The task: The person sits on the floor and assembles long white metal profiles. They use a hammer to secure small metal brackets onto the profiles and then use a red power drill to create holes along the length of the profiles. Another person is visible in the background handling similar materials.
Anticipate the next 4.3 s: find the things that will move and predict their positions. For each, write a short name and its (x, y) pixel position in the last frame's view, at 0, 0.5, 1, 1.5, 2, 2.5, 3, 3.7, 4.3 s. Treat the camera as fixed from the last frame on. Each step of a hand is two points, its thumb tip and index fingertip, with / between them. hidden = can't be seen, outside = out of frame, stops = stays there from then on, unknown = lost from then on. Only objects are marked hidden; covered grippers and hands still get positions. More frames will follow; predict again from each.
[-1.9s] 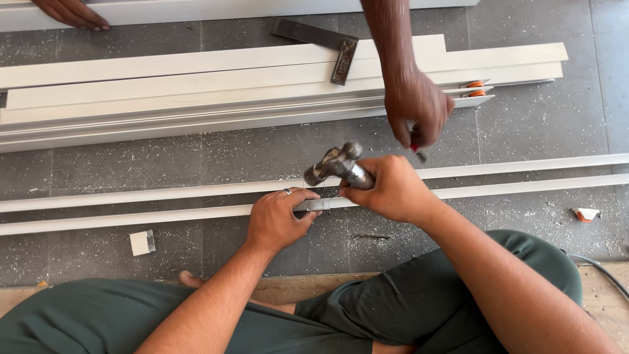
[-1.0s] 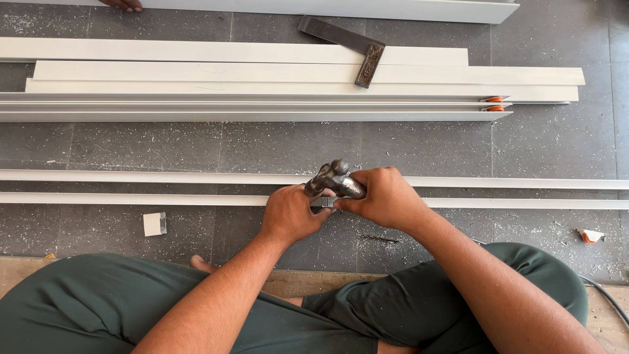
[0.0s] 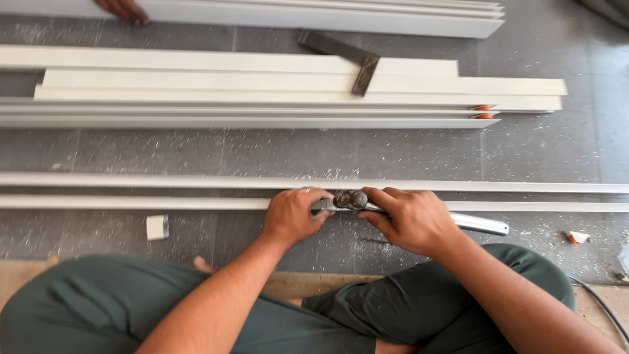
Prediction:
ball-peen hammer with silver handle: (403, 211) (359, 204) (353, 200) (356, 200) (360, 198) (358, 202) (357, 200) (397, 199) (375, 202)
left hand: (331, 211)/(331, 196) (327, 215)/(322, 202) (328, 216)/(317, 204) (328, 215)/(311, 209) (328, 217)/(311, 212) (328, 217)/(319, 203) (329, 217)/(318, 203) (331, 214)/(331, 198) (330, 214)/(326, 197)
right hand: (364, 216)/(369, 190) (345, 212)/(353, 205) (343, 210)/(349, 202) (346, 210)/(360, 213) (347, 208)/(366, 208) (346, 210)/(363, 211) (345, 210)/(365, 211) (372, 206)/(384, 192) (354, 212)/(367, 179)

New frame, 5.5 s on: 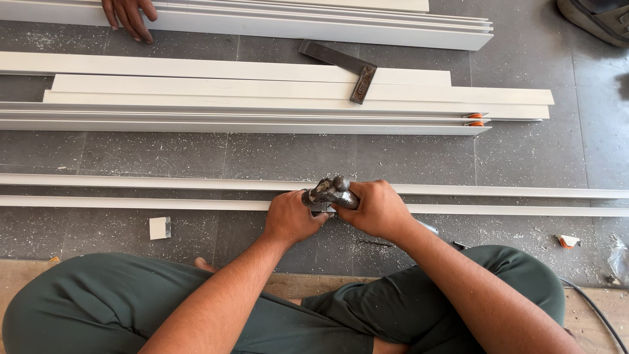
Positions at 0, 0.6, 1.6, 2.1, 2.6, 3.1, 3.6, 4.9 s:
ball-peen hammer with silver handle: (352, 202) (349, 199) (387, 200) (421, 167) (423, 156) stops
small metal bracket: (322, 208) (320, 208) (324, 205) (325, 198) (291, 155) (284, 162) (282, 167) (280, 161)
long narrow white metal profile: (336, 207) (336, 207) (336, 207) (336, 207) (336, 207) (336, 207) (334, 195) (332, 195)
left hand: (326, 217)/(311, 208) (327, 217)/(308, 211) (327, 216)/(326, 201) (329, 207)/(322, 196) (300, 163)/(292, 155) (293, 170)/(282, 161) (288, 174)/(276, 164) (286, 165)/(275, 159)
right hand: (337, 210)/(353, 208) (336, 212)/(348, 207) (359, 200)/(373, 192) (373, 161)/(379, 151) (389, 160)/(387, 144) (354, 209)/(354, 190) (348, 207)/(350, 179) (342, 209)/(344, 177)

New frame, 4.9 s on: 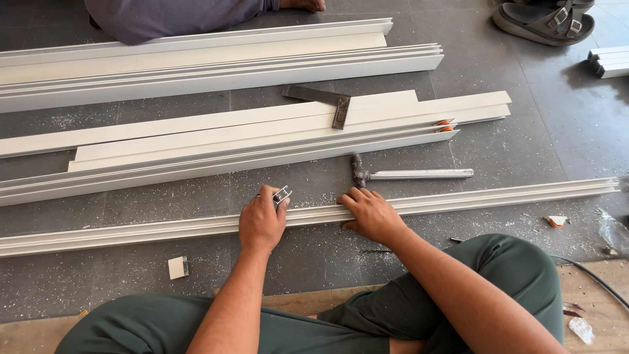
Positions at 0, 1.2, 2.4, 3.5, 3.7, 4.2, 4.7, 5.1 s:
small metal bracket: (281, 195) (322, 220) (327, 223) (324, 223) (328, 218) (339, 247) (301, 226) (309, 233)
left hand: (287, 197)/(276, 193) (329, 229)/(322, 209) (331, 230)/(324, 217) (327, 231)/(324, 216) (332, 227)/(328, 211) (345, 262)/(342, 240) (306, 237)/(301, 219) (317, 246)/(307, 228)
right hand: (343, 228)/(340, 200) (358, 199)/(362, 194) (369, 168)/(372, 158) (344, 201)/(338, 193) (453, 189)/(455, 180) (436, 203)/(438, 193) (482, 212)/(484, 194) (483, 150)/(484, 127)

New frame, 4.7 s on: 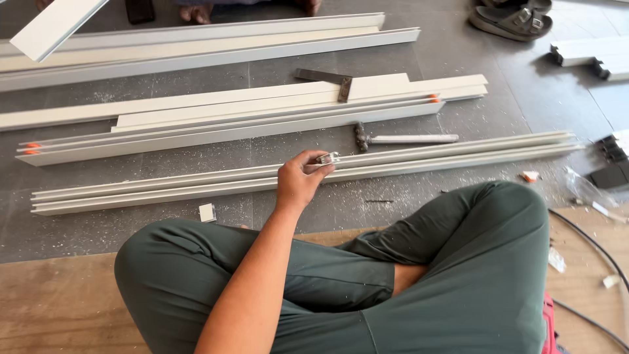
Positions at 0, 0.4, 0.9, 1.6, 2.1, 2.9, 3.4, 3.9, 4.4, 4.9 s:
small metal bracket: (327, 159) (332, 172) (333, 153) (340, 159) (340, 159) (340, 147) (329, 154) (329, 152) (336, 155) (339, 158)
left hand: (332, 168)/(327, 155) (340, 182)/(330, 168) (337, 161)/(330, 148) (341, 164)/(336, 153) (344, 165)/(337, 154) (345, 153)/(338, 142) (334, 160)/(327, 151) (336, 158)/(326, 148) (339, 161)/(335, 149) (342, 164)/(336, 151)
right hand: (484, 113)/(485, 100) (484, 48)/(483, 31) (488, 125)/(481, 108) (367, 137)/(365, 133) (362, 139)/(360, 134) (369, 165)/(366, 157) (364, 180)/(360, 170) (366, 172)/(365, 171) (363, 149)/(362, 143) (358, 142)/(355, 136)

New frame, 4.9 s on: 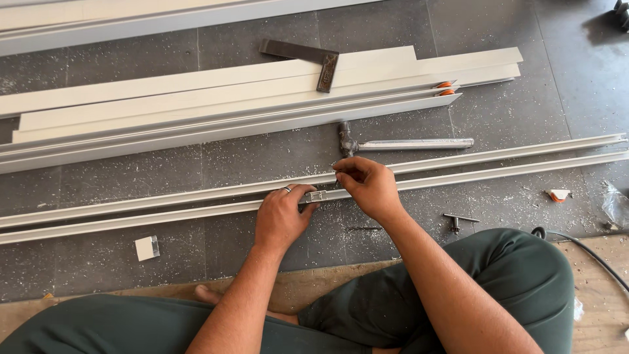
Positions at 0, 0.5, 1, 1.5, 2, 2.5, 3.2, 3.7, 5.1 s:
ball-peen hammer with silver handle: (399, 145) (399, 145) (399, 145) (399, 145) (399, 145) (399, 145) (397, 147) (395, 147) (341, 193)
small dark metal pin: (336, 181) (336, 182) (319, 189) (317, 192) (314, 192) hidden hidden hidden hidden
right hand: (339, 176)/(337, 166) (338, 178)/(335, 169) (325, 193)/(321, 186) (323, 194)/(319, 187) (323, 195)/(318, 188) (323, 199)/(318, 192) (369, 160)/(364, 138) (372, 148)/(364, 125) (327, 198)/(339, 195)

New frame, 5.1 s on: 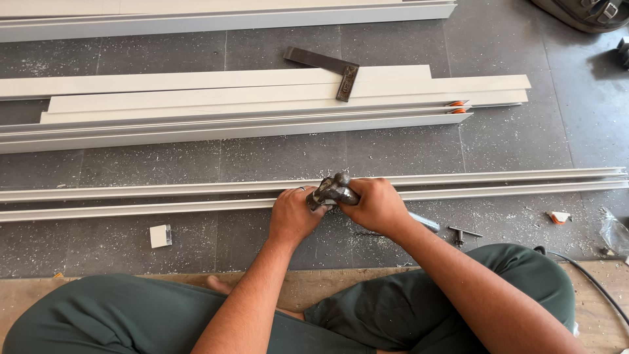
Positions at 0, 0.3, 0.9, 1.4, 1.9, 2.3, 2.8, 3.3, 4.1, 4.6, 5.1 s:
ball-peen hammer with silver handle: (354, 198) (353, 196) (355, 185) (384, 173) (388, 191) (388, 207) (342, 193) (379, 169) (361, 172) (361, 171) (382, 158)
small metal bracket: (327, 202) (329, 202) (328, 200) (326, 199) (326, 199) (327, 202) (321, 190) (315, 177) (321, 181) (323, 181) (318, 173)
left hand: (326, 207)/(319, 196) (326, 209)/(317, 194) (325, 209)/(321, 198) (327, 208)/(325, 193) (327, 206)/(326, 194) (329, 207)/(326, 190) (328, 206)/(318, 197) (319, 185)/(313, 172) (333, 180)/(327, 170) (332, 181)/(328, 172) (322, 185)/(315, 171)
right hand: (340, 202)/(352, 199) (338, 201)/(354, 200) (342, 196)/(353, 192) (360, 179)/(381, 182) (354, 190)/(368, 181) (345, 207)/(351, 183) (331, 205)/(344, 198) (356, 173)/(367, 173) (340, 181)/(355, 183) (340, 182)/(355, 185) (358, 164)/(363, 168)

